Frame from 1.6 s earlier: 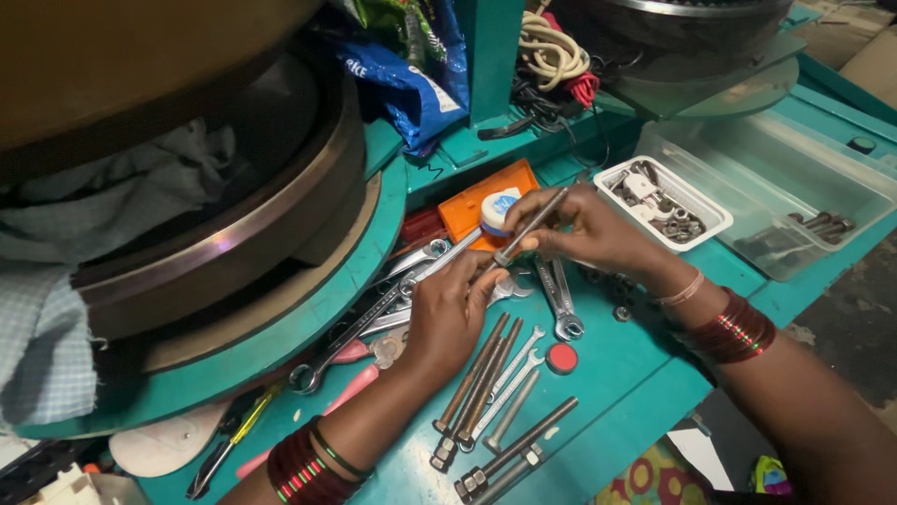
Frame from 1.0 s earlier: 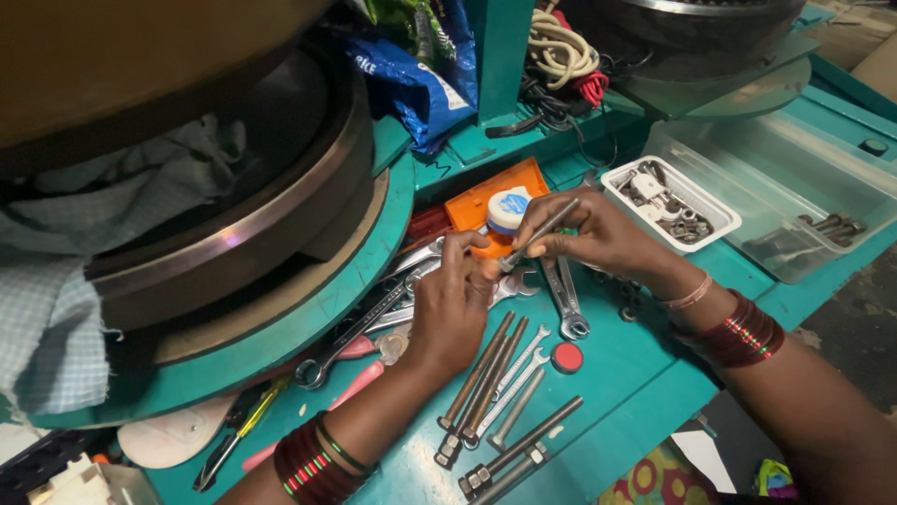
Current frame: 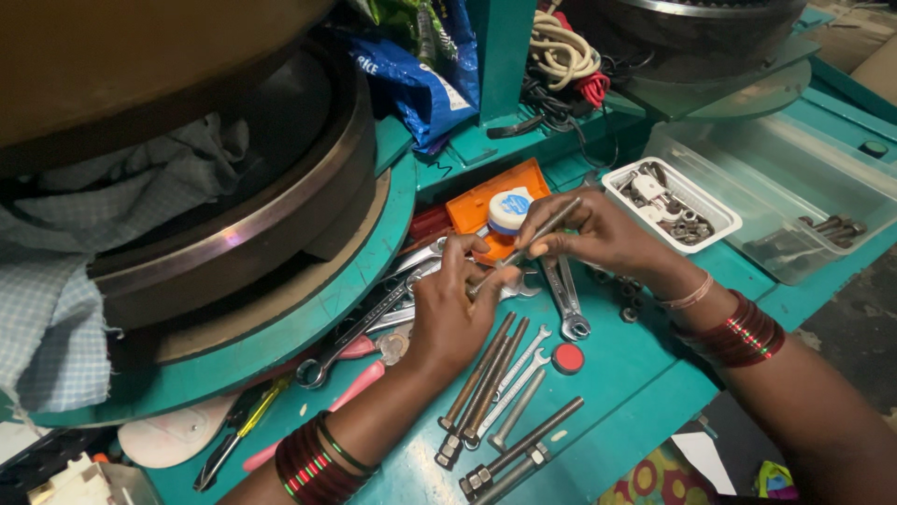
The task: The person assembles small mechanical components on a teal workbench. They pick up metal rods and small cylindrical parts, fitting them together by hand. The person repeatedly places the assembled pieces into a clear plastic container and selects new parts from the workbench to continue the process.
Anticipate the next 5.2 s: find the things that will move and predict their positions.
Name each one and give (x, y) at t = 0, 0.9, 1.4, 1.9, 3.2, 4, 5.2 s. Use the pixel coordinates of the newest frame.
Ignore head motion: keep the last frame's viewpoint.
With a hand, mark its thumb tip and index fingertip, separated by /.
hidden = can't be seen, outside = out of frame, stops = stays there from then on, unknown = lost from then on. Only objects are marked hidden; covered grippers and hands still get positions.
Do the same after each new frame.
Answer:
long steel bolt: (528, 244) (531, 242) (533, 240) (529, 243) (538, 235) stops
left hand: (511, 269)/(483, 242) (484, 258)/(485, 258) (501, 261)/(480, 242) (515, 270)/(487, 245) (510, 272)/(487, 247) (516, 272)/(479, 237) (489, 256)/(487, 237)
right hand: (535, 249)/(524, 246) (536, 248)/(524, 244) (537, 244)/(525, 241) (538, 244)/(526, 244) (553, 231)/(542, 233) (554, 234)/(543, 237) (555, 235)/(546, 239)

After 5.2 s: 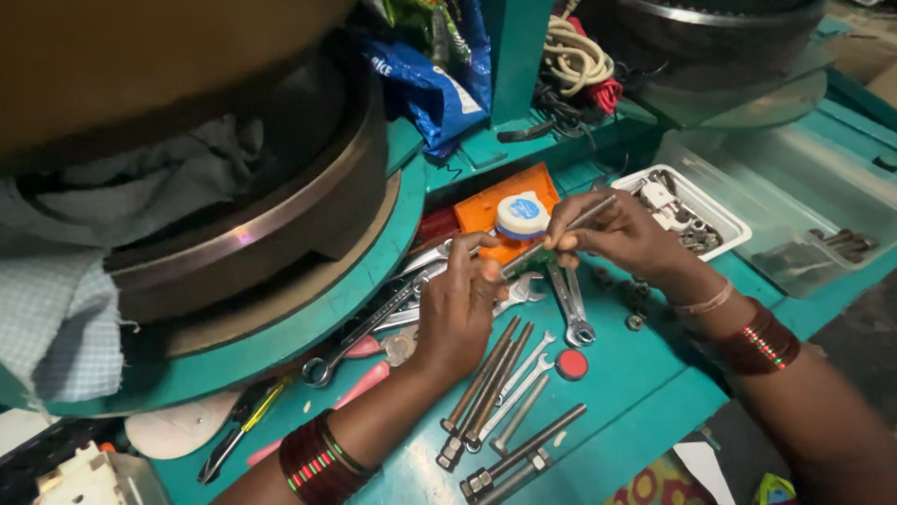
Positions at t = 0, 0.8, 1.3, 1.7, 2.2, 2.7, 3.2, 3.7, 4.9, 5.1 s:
long steel bolt: (551, 240) (549, 240) (551, 239) (551, 239) (552, 240) (554, 235) (545, 232) (567, 214) (840, 171) (824, 214)
silver hex nut: hidden (497, 276) hidden hidden hidden hidden hidden (540, 260) hidden hidden
left hand: (496, 261)/(494, 242) (489, 261)/(485, 248) (511, 266)/(489, 237) (507, 265)/(493, 239) (510, 267)/(492, 244) (507, 268)/(508, 256) (522, 278)/(508, 254) (519, 281)/(508, 258) (527, 289)/(524, 283) (528, 291)/(525, 285)
right hand: (563, 242)/(553, 245) (563, 240)/(554, 243) (565, 236)/(555, 240) (566, 236)/(555, 239) (568, 237)/(557, 239) (569, 230)/(553, 232) (551, 236)/(528, 230) (577, 219)/(549, 217) (844, 182)/(814, 168) (845, 221)/(805, 204)

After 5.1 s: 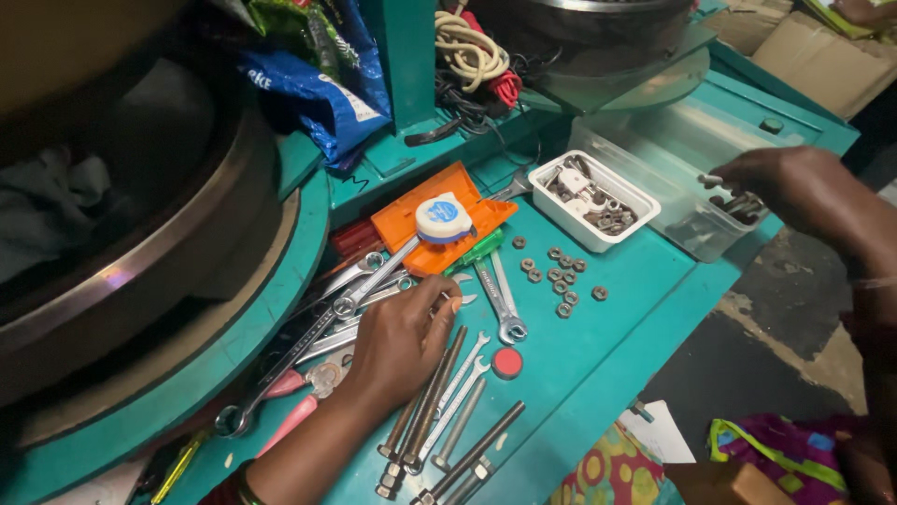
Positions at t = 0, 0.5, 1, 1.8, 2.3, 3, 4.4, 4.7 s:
long steel bolt: (729, 184) (734, 197) (736, 198) (741, 202) (740, 203) (739, 202) hidden hidden
left hand: (456, 304)/(454, 297) (456, 305)/(453, 298) (457, 305)/(453, 298) (456, 306)/(456, 299) (457, 308)/(454, 299) (458, 307)/(454, 300) (455, 302)/(452, 298) (422, 274)/(435, 288)
right hand: (748, 188)/(712, 177) (749, 194)/(726, 187) (737, 205)/(722, 194) (726, 185)/(720, 189) (722, 202)/(712, 197) (738, 199)/(725, 202) (602, 275)/(584, 268) (507, 362)/(489, 348)

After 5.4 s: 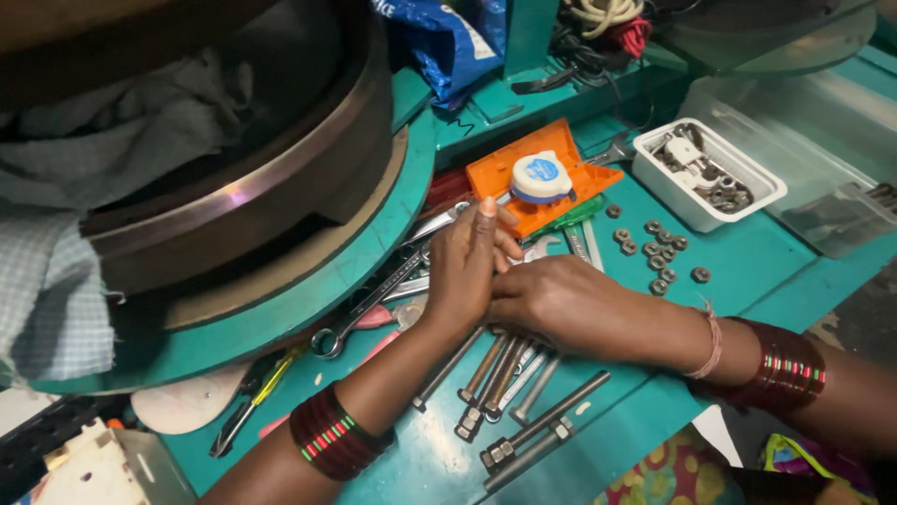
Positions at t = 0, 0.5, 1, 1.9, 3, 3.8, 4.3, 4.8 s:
long dark hex-head bolt: (450, 366) (463, 364) (546, 270) (552, 241) (515, 210) (524, 216) (525, 212) (527, 220)
small dark hex nut: (628, 247) (628, 247) (626, 247) (622, 247) (561, 149) (569, 174) (564, 167) (568, 180)
left hand: (486, 203)/(512, 226) (494, 208)/(516, 231) (558, 270)/(550, 259) (551, 259)/(542, 242) (512, 230)/(506, 216) (518, 233)/(516, 212) (514, 233)/(516, 224) (523, 237)/(519, 217)
right hand: (513, 328)/(485, 316) (522, 320)/(508, 305) (610, 265)/(589, 244) (625, 252)/(629, 236) (573, 155)/(551, 135) (565, 162)/(572, 182) (570, 176)/(550, 163) (568, 169)/(563, 179)

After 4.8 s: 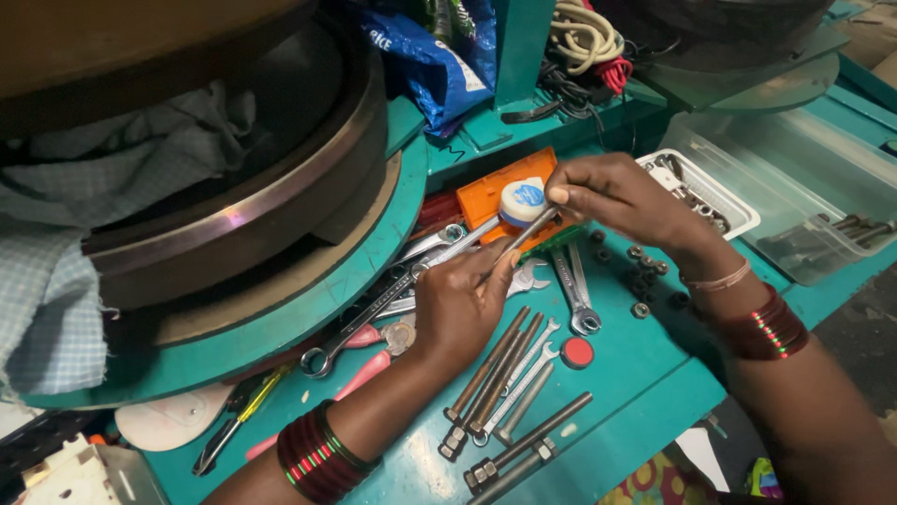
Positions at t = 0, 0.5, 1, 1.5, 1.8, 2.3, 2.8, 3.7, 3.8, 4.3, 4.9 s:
small dark hex nut: (558, 205) (556, 199) (558, 198) (555, 192) (557, 187) (558, 176) (550, 184) (552, 190) (552, 189) (555, 190) (557, 199)
right hand: (558, 194)/(552, 203) (558, 200)/(545, 195) (564, 205)/(543, 189) (560, 199)/(547, 188) (565, 194)/(553, 184) (573, 181)/(562, 170) (561, 192)/(538, 172) (559, 194)/(545, 185) (561, 197)/(544, 182) (563, 198)/(545, 185) (558, 190)/(556, 200)

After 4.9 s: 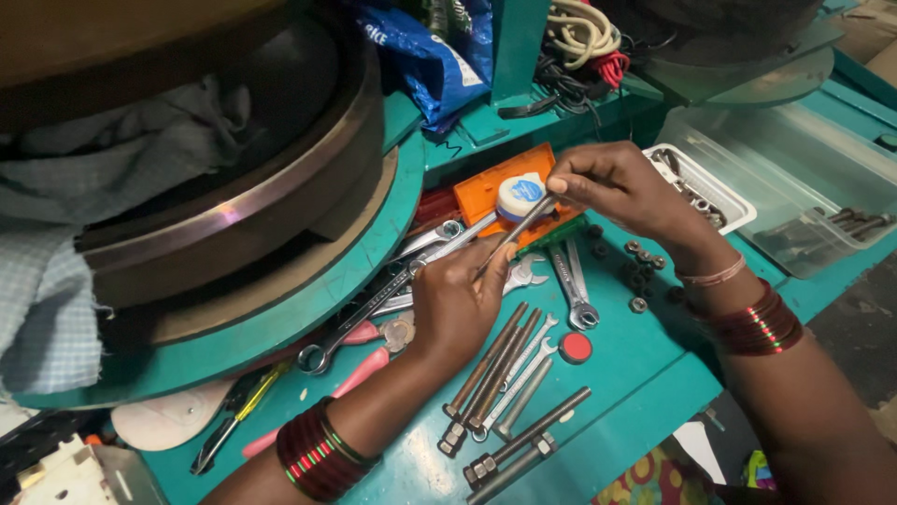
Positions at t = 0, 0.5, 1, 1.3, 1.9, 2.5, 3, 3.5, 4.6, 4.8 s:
small dark hex nut: (554, 195) (620, 119) (612, 258) (602, 268) stops
small steel hex nut: hidden hidden hidden hidden hidden (654, 308) (604, 210) (560, 191) (562, 199) (563, 199)
left hand: (510, 250)/(506, 236) (508, 249)/(506, 243) (518, 255)/(514, 249) (519, 257)/(512, 253) (522, 260)/(515, 254) (523, 260)/(516, 254) (522, 261)/(517, 255) (511, 247)/(509, 241) stops
right hand: (555, 186)/(552, 196) (618, 137)/(610, 109) (627, 270)/(613, 252) (620, 273)/(605, 258) (676, 294)/(652, 278) (657, 320)/(641, 296) (621, 221)/(593, 203) (572, 199)/(549, 183) (571, 205)/(551, 192) (569, 205)/(551, 193)

